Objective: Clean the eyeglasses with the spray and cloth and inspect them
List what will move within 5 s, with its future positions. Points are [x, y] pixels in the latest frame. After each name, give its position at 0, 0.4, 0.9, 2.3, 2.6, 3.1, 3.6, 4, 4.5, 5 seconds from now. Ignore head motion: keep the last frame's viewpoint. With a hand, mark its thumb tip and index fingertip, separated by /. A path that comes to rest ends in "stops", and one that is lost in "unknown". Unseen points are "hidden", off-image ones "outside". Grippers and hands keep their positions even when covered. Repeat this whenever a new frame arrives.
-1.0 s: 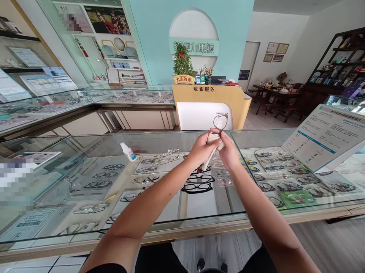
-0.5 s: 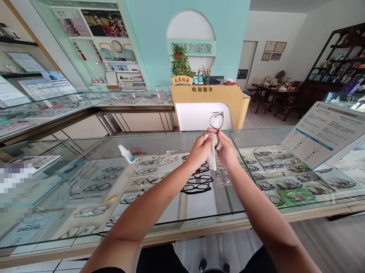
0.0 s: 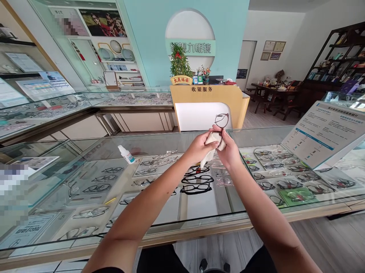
brown round-frame eyeglasses: [220, 129] [218, 130] [232, 122] [203, 119] [185, 104] [185, 104] [187, 100] [189, 100] [187, 97] [187, 97]
cream cleaning cloth: [210, 149] [210, 152] [191, 140] [174, 140] [160, 140] [163, 140] [163, 140] [165, 141] stops
left hand: [223, 143]/[220, 136] [212, 128]/[212, 140] [192, 114]/[193, 121] [198, 125]/[183, 102] [179, 113]/[154, 92] [181, 114]/[150, 93] [178, 114]/[151, 92] [182, 115]/[152, 95] [179, 112]/[152, 94] [180, 112]/[152, 95]
right hand: [222, 129]/[213, 127] [218, 131]/[210, 127] [234, 123]/[224, 120] [207, 117]/[204, 125] [202, 119]/[208, 96] [200, 116]/[209, 97] [206, 112]/[209, 89] [207, 112]/[212, 85] [206, 111]/[214, 81] [206, 110]/[211, 81]

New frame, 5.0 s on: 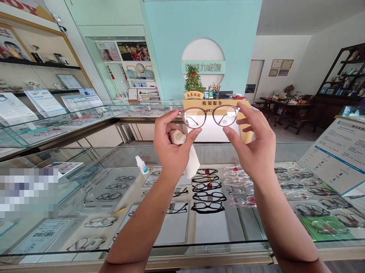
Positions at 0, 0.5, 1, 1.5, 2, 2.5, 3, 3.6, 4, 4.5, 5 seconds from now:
right hand: [227, 128]/[233, 102] [227, 129]/[231, 103] [224, 130]/[230, 105] [225, 130]/[230, 107] [226, 130]/[229, 108] [229, 130]/[228, 108] [241, 126]/[230, 106] [242, 127]/[229, 107] [241, 126]/[229, 106] [237, 125]/[226, 106] [243, 121]/[234, 110]

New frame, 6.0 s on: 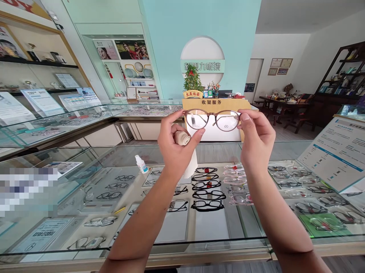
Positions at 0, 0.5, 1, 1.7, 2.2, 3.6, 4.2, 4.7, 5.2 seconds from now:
brown round-frame eyeglasses: [212, 120] [214, 121] [214, 121] [206, 120] [204, 122] [204, 125] [190, 152] [182, 199] [185, 184]
cream cleaning cloth: [188, 155] [189, 157] [191, 157] [191, 156] [191, 156] [196, 171] [154, 204] [150, 210] [152, 205]
left hand: [204, 130]/[184, 113] [207, 131]/[188, 118] [206, 131]/[189, 117] [204, 128]/[181, 110] [204, 128]/[181, 111] [211, 133]/[209, 133] [187, 152]/[184, 152] [173, 181]/[174, 181] [175, 182]/[176, 182]
right hand: [243, 115]/[236, 114] [244, 113]/[237, 114] [242, 114]/[240, 112] [232, 117]/[229, 116] [228, 120]/[225, 118] [210, 133]/[202, 132] [219, 139]/[213, 145] [217, 154]/[238, 163] [214, 162]/[245, 165]

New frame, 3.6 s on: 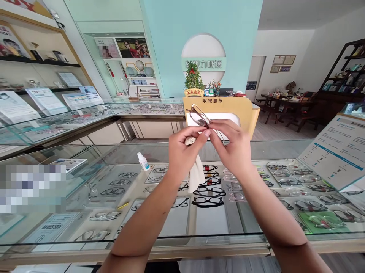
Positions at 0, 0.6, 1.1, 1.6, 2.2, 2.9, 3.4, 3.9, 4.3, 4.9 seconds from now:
brown round-frame eyeglasses: [204, 123] [189, 149] [181, 192] [185, 179] [186, 179] [186, 179] hidden hidden hidden hidden
cream cleaning cloth: [195, 167] [155, 197] [152, 203] [153, 199] [144, 185] stops
thin metal-frame eyeglasses: hidden hidden hidden hidden [166, 173] [186, 156] [213, 134] [212, 127] [212, 127] [214, 125]
left hand: [210, 131]/[208, 131] [187, 149]/[184, 150] [174, 178]/[175, 178] [177, 179]/[177, 179] [161, 182]/[159, 175] unknown
right hand: [209, 131]/[202, 130] [218, 137]/[212, 143] [216, 151]/[237, 161] [212, 158]/[243, 161] [212, 164]/[242, 163] [214, 182]/[250, 163] [237, 133]/[251, 136] [218, 136]/[223, 136] [216, 134]/[223, 133] [219, 132]/[224, 134]

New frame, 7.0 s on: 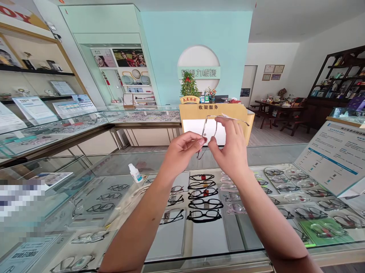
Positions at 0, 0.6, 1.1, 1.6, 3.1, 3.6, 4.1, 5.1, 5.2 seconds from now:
thin metal-frame eyeglasses: [205, 136] [199, 131] [181, 122] [185, 124] [212, 133] [214, 132] [213, 136] [210, 137] [207, 138]
small white spray bottle: [135, 173] [135, 173] [135, 173] [135, 173] [135, 173] [135, 173] [135, 173] [178, 139] [180, 140]
left hand: [207, 139]/[204, 144] [201, 134]/[197, 137] [183, 124]/[179, 128] [191, 128]/[185, 131] [210, 144]/[205, 154] [125, 138]/[131, 151] [145, 160]/[133, 164] [182, 132]/[185, 134] [183, 132]/[187, 133]
right hand: [215, 138]/[211, 122] [215, 136]/[211, 122] [217, 136]/[215, 128] [216, 137]/[217, 132] [208, 144]/[205, 139] [209, 142]/[208, 136] [206, 148]/[204, 143] [206, 141]/[199, 143] [205, 142]/[198, 145]

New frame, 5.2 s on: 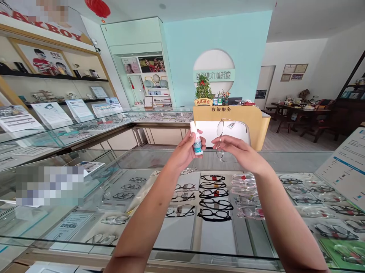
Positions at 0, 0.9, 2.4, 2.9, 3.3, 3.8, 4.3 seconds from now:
cream cleaning cloth: [145, 191] [145, 191] [145, 191] [145, 191] [145, 191] [145, 191] [137, 212]
thin metal-frame eyeglasses: [221, 140] [212, 146] [223, 133] [221, 134] [221, 135] [215, 141] [226, 154]
small white spray bottle: [196, 140] [198, 147] [169, 146] [168, 160] stops
left hand: [199, 132]/[202, 134] [200, 131]/[202, 149] [173, 147]/[172, 144] [178, 159]/[172, 158] unknown
right hand: [219, 143]/[212, 145] [214, 151]/[204, 156] [222, 133]/[214, 137] [220, 134]/[213, 138] [220, 133]/[214, 139] [213, 145]/[206, 147] [224, 160]/[217, 159]

